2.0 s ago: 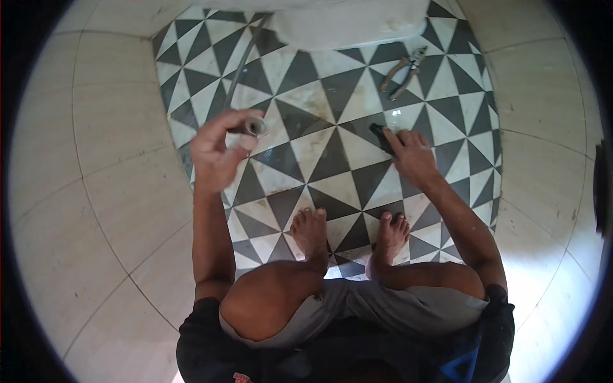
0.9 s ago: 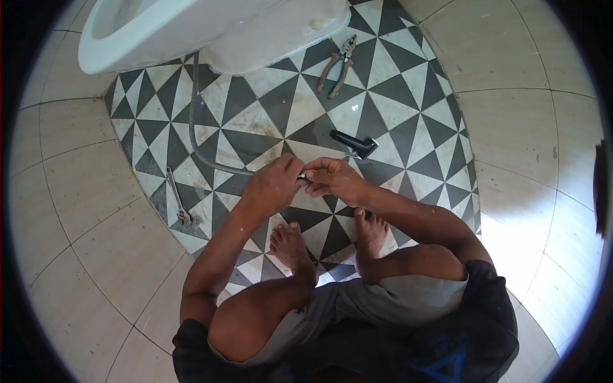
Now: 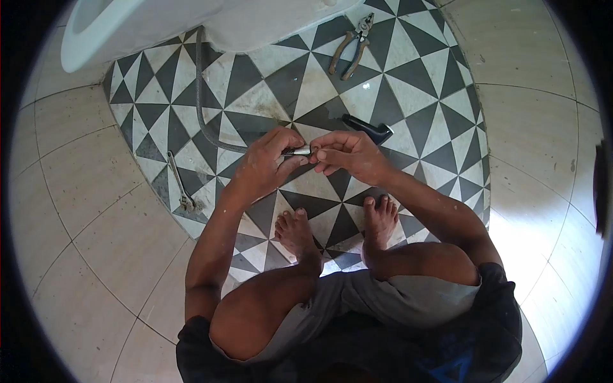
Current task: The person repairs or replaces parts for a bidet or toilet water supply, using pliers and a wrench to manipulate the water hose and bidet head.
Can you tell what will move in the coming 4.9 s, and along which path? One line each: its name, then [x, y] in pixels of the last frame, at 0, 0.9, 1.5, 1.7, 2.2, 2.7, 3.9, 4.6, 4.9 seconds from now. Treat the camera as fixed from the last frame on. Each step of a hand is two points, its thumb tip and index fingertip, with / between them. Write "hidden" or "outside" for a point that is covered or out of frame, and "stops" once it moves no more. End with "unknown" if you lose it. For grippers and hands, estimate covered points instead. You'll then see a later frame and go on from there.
grey flexible water hose with metal connector: [200, 117] [206, 117] [217, 101] [220, 100] [224, 97] [227, 95] [225, 95] [216, 103] [213, 109]
small round washer: hidden [306, 148] [296, 144] [298, 145] [295, 144] [292, 142] hidden hidden hidden
left hand: [300, 163]/[297, 144] [295, 164]/[288, 144] [288, 163]/[276, 139] [289, 164]/[280, 139] [287, 161]/[275, 137] [285, 159]/[275, 135] [284, 168]/[274, 138] [279, 165]/[267, 137] [280, 165]/[271, 138]
right hand: [321, 152]/[312, 148] [318, 150]/[306, 141] [308, 147]/[292, 132] [311, 148]/[293, 135] [311, 146]/[300, 137] [307, 148]/[300, 129] [310, 161]/[301, 150] [369, 149]/[368, 118] [380, 140]/[376, 107]

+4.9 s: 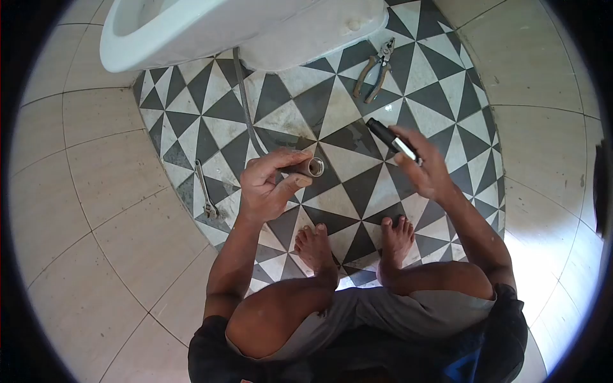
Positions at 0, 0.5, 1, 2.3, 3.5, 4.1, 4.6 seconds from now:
grey flexible water hose with metal connector: [249, 124] [244, 131] [234, 134] [302, 124] [243, 123] [240, 122] [237, 122]
black bidet sprayer head: [393, 141] [375, 168] [382, 167] [381, 152] [381, 145] [382, 138] [382, 140]
left hand: [307, 180]/[301, 155] [323, 181]/[323, 157] [331, 180]/[328, 156] [334, 167]/[336, 147] [337, 159]/[333, 141] stops
right hand: [398, 161]/[396, 130] [408, 178]/[382, 156] [394, 188]/[382, 145] [394, 179]/[391, 163] [396, 163]/[389, 132] [394, 129]/[392, 111] [401, 129]/[395, 117]

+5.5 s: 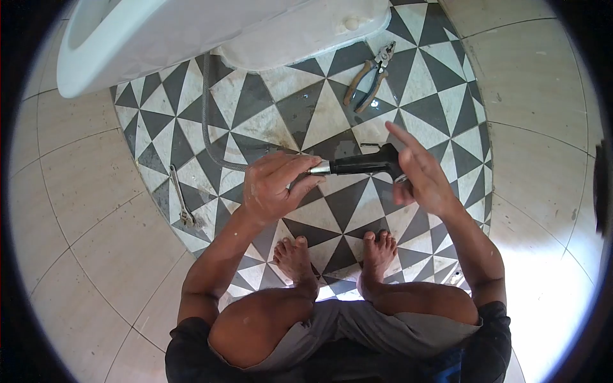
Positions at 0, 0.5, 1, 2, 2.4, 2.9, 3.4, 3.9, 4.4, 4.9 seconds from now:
grey flexible water hose with metal connector: [207, 140] [210, 137] [211, 138] [216, 136] [218, 135] [218, 135] [216, 135] [217, 142] [226, 143] [226, 133]
black bidet sprayer head: [370, 163] [370, 160] [370, 162] [372, 166] [371, 171] [371, 170] [367, 169] [357, 188] [348, 197] [359, 172]
left hand: [320, 181]/[316, 161] [318, 180]/[314, 158] [317, 182]/[313, 158] [320, 183]/[317, 161] [317, 183]/[315, 161] [317, 185]/[315, 161] [317, 181]/[315, 158] [323, 209]/[315, 186] [343, 226]/[339, 204] [341, 164]/[334, 153]
right hand: [400, 154]/[385, 146] [409, 159]/[406, 162] [412, 162]/[411, 147] [395, 183]/[397, 140] [392, 181]/[393, 147] [395, 173]/[397, 143] [381, 197]/[391, 150] [377, 207]/[374, 174] [365, 213]/[359, 197] [350, 176]/[358, 159]

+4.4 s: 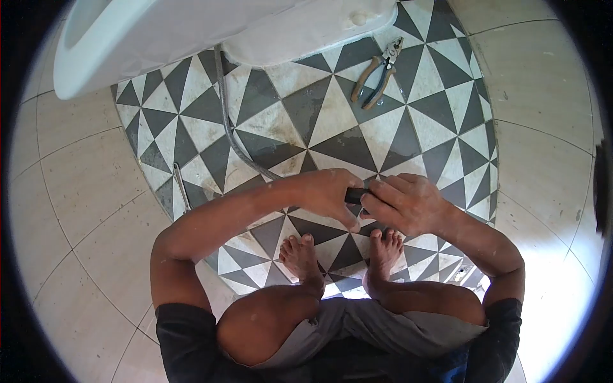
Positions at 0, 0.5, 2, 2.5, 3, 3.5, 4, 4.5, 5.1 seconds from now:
grey flexible water hose with metal connector: [232, 141] [232, 131] [213, 139] [201, 124] [202, 112] [55, 176] hidden hidden hidden
black bidet sprayer head: [358, 196] [371, 171] [320, 186] [326, 161] [323, 144] hidden hidden hidden hidden
left hand: [352, 225]/[348, 203] [350, 162]/[344, 151] [321, 192]/[314, 175] [319, 148]/[312, 142] [319, 119]/[303, 117] [151, 345]/[147, 318] unknown
right hand: [375, 213]/[370, 197] [361, 176]/[369, 159] [335, 194]/[336, 176] [331, 168]/[320, 147] [317, 126]/[311, 124] unknown

